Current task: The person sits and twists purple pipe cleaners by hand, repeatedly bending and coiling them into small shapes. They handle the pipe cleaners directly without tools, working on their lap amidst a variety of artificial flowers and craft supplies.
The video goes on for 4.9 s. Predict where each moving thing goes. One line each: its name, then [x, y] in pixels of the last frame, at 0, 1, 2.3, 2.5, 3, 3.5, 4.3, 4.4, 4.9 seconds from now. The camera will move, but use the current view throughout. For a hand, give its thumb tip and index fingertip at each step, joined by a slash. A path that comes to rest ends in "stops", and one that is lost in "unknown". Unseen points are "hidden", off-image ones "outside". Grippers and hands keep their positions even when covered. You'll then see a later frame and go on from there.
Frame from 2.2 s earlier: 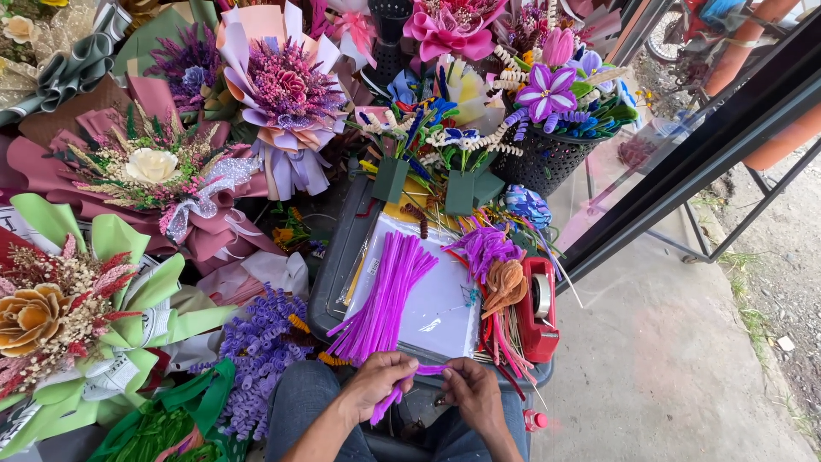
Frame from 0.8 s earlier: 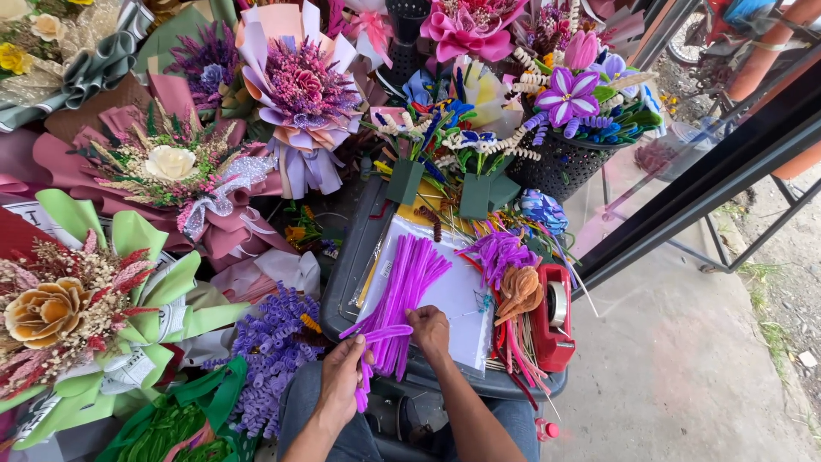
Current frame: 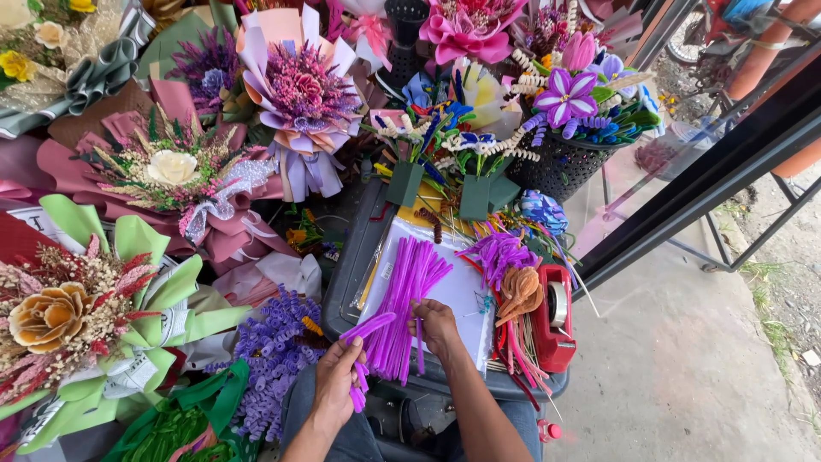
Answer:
bunch of short purple pipe cleaners: [358, 349] [398, 382] [404, 403] [404, 402] [416, 394] [424, 386] [433, 355] [435, 350] [450, 348]
long purple pipe cleaner: [419, 336] [388, 358] [418, 338] [400, 358] [417, 344] [408, 362] [427, 353] [425, 324] [436, 312]
left hand: [358, 340]/[364, 340] [411, 385]/[417, 380] [423, 381]/[419, 392] [422, 384]/[425, 387] [423, 381]/[427, 382] [423, 384]/[423, 392] [433, 360]/[435, 357] [437, 357]/[438, 352] [450, 349]/[457, 348]
right hand: [413, 305]/[413, 306] [414, 381]/[419, 385] [423, 378]/[425, 382] [423, 385]/[422, 390] [429, 375]/[434, 389] [423, 382]/[433, 397] [438, 362]/[432, 374] [442, 363]/[434, 361] [457, 359]/[451, 366]

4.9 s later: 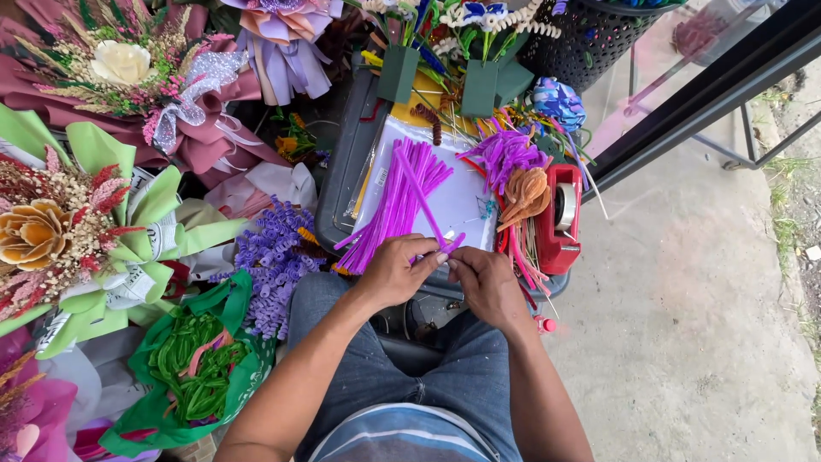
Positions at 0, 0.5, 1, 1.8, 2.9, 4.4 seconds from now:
bunch of short purple pipe cleaners: [443, 253] [436, 271] [435, 292] [423, 296] [426, 304] [424, 289]
long purple pipe cleaner: [427, 216] [432, 216] [420, 237] [411, 250] [416, 257] [436, 243]
left hand: [442, 254]/[451, 252] [447, 256]/[441, 263] [440, 271]/[436, 284] [431, 287]/[434, 292] [431, 289]/[423, 307] [434, 292]/[438, 305]
right hand: [450, 264]/[444, 271] [457, 269]/[452, 275] [442, 275]/[439, 274] [433, 284]/[428, 284] [433, 289]/[433, 293] [434, 277]/[434, 286]

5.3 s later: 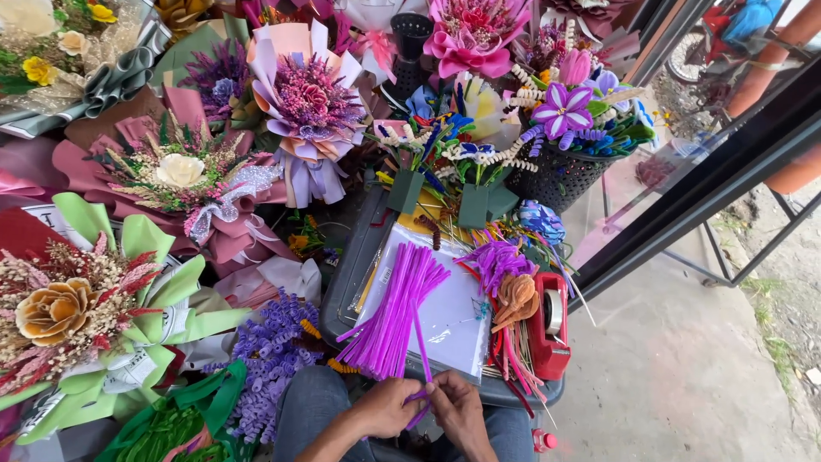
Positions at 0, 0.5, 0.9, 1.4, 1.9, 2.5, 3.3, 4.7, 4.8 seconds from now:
bunch of short purple pipe cleaners: [418, 404] [418, 391] [418, 392] [394, 380] [438, 351] [426, 355] [434, 326] [434, 384] [434, 385]
long purple pipe cleaner: [422, 352] [426, 353] [436, 345] [470, 345] [462, 328] [442, 335] [433, 370] [430, 335] [430, 336]
left hand: [427, 399]/[417, 412] [437, 393]/[441, 390] [435, 390]/[428, 406] [410, 317]/[425, 323] [444, 338]/[446, 327] [436, 354]/[439, 351] [434, 323]/[438, 325] [436, 371]/[444, 369] [436, 372]/[445, 370]
right hand: [427, 383]/[428, 393] [429, 381]/[429, 390] [434, 376]/[433, 390] [469, 358]/[469, 363] [449, 366]/[448, 373] [443, 371]/[445, 380] [437, 388]/[436, 389] [442, 368]/[445, 365] [443, 368]/[445, 364]

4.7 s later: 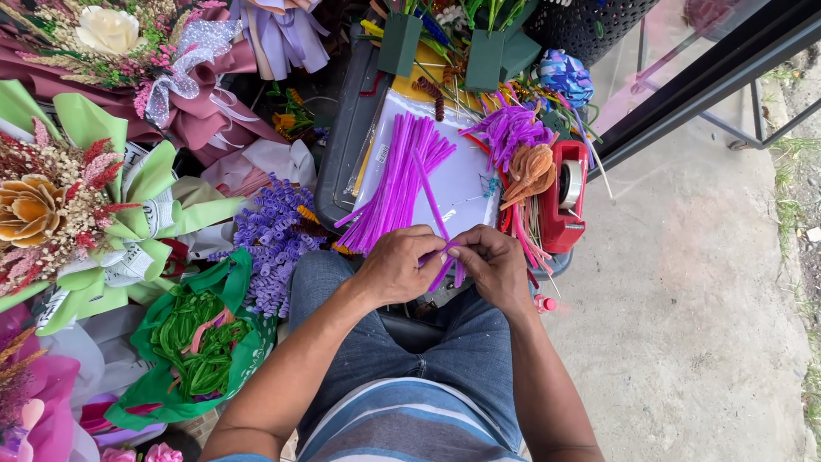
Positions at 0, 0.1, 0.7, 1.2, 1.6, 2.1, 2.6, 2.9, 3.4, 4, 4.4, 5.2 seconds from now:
bunch of short purple pipe cleaners: [440, 267] [440, 268] [440, 281] [438, 283] [440, 285] [439, 288] [438, 280] [438, 276] [439, 287] [433, 289] stops
long purple pipe cleaner: [435, 216] [435, 216] [427, 237] [427, 239] [429, 243] [429, 245] [429, 239] [434, 234] [433, 253] [433, 240] [431, 246] [433, 239]
left hand: [443, 253]/[451, 251] [443, 255]/[452, 252] [435, 270]/[432, 287] [443, 267]/[427, 286] [446, 272]/[429, 288] [445, 273]/[430, 291] [443, 271]/[438, 287] [446, 269]/[447, 280] [442, 279]/[432, 289] [446, 266]/[443, 282] [441, 274]/[421, 290] [445, 264]/[432, 284]
right hand: [449, 250]/[452, 246] [450, 250]/[452, 246] [444, 260]/[446, 260] [443, 261]/[445, 262] [445, 263]/[446, 263] [444, 266]/[443, 261] [446, 271]/[444, 263] [446, 263]/[451, 262] [446, 275]/[446, 273] [447, 267]/[444, 263] [443, 276]/[442, 277] [446, 268]/[447, 269]

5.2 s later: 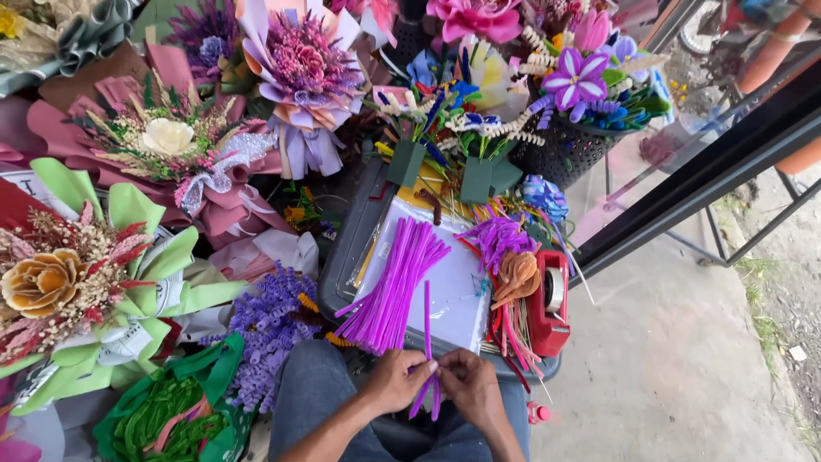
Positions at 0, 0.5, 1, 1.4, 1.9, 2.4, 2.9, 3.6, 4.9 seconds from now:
bunch of short purple pipe cleaners: [422, 389] [426, 393] [430, 382] [425, 382] [422, 388] [422, 396] [420, 398] [442, 401] [450, 360]
long purple pipe cleaner: [427, 339] [433, 339] [429, 341] [432, 336] [443, 359] [462, 345] [461, 346] [468, 357] [491, 312]
left hand: [438, 364]/[425, 384] [442, 367]/[434, 386] [437, 366]/[436, 379] [433, 363]/[422, 380] [443, 370]/[445, 376] [447, 374]/[447, 390] [445, 377]/[444, 396] [459, 379]/[461, 394] [460, 344]/[455, 352]
right hand: [438, 368]/[439, 370] [445, 372]/[444, 374] [438, 370]/[436, 372] [440, 389]/[435, 364] [508, 331]/[508, 324] [492, 308]/[487, 303] [485, 310]/[479, 301] [504, 291]/[503, 289] [457, 320]/[457, 337]

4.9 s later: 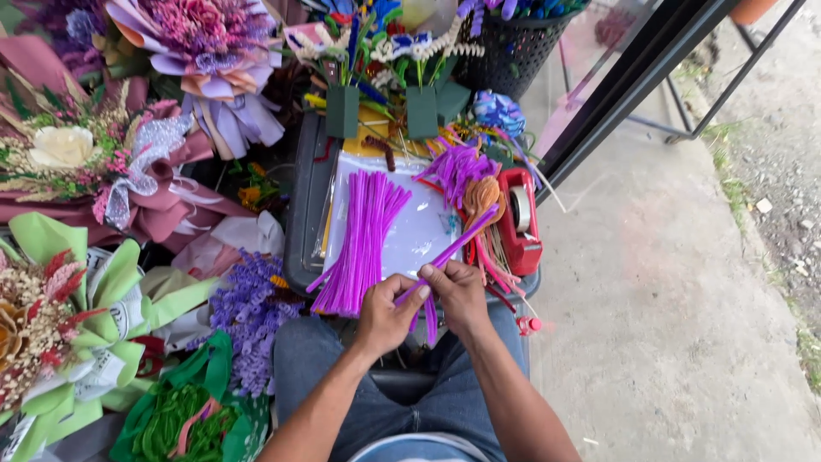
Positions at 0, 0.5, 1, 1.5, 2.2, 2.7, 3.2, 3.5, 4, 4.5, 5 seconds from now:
bunch of short purple pipe cleaners: [422, 305] [416, 308] [412, 317] [408, 325] [413, 329] [412, 311] [407, 312] [409, 314] [409, 323] [412, 320] [399, 311]
long purple pipe cleaner: [454, 248] [449, 250] [444, 255] [449, 255] [450, 264] [447, 265] [451, 264] [449, 265] [445, 268] [444, 275] [406, 279]
left hand: [427, 288]/[425, 296] [418, 296]/[421, 285] [415, 302]/[422, 294] [411, 302]/[416, 292] [410, 303]/[422, 305] [412, 312]/[417, 322] [416, 307]/[421, 313] [415, 310]/[421, 313] [416, 321]/[415, 330] [419, 322]/[416, 330] [410, 315]/[413, 317]
right hand: [423, 264]/[427, 280] [415, 277]/[416, 293] [407, 283]/[419, 303] [411, 282]/[421, 301] [410, 285]/[408, 302] [418, 284]/[415, 294] [420, 284]/[416, 297] [424, 283]/[420, 296] [419, 291]/[414, 307] [400, 320]/[406, 308] [410, 312]/[416, 293]

